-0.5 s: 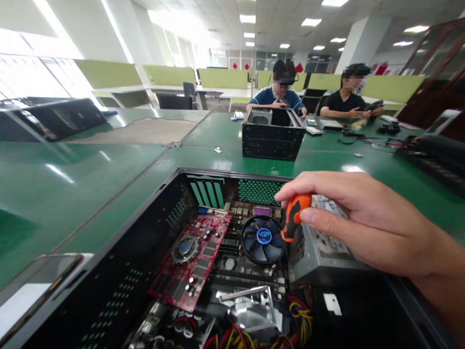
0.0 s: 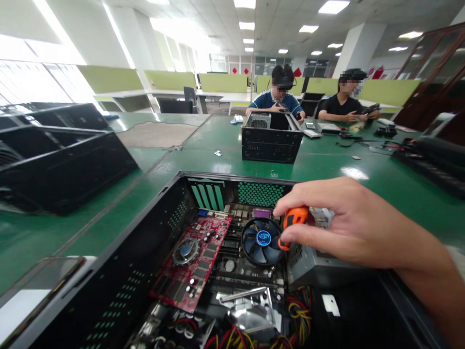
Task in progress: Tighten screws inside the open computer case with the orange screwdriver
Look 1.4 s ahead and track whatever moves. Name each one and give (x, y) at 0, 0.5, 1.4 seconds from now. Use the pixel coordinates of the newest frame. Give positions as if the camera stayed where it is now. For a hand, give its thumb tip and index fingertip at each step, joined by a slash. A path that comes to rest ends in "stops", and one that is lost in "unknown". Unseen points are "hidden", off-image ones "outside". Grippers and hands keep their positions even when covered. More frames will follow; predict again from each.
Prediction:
orange and black screwdriver: (292, 225) (289, 228) (289, 254)
right hand: (280, 232)/(276, 224) (279, 227)/(263, 208) (262, 281)/(258, 232)

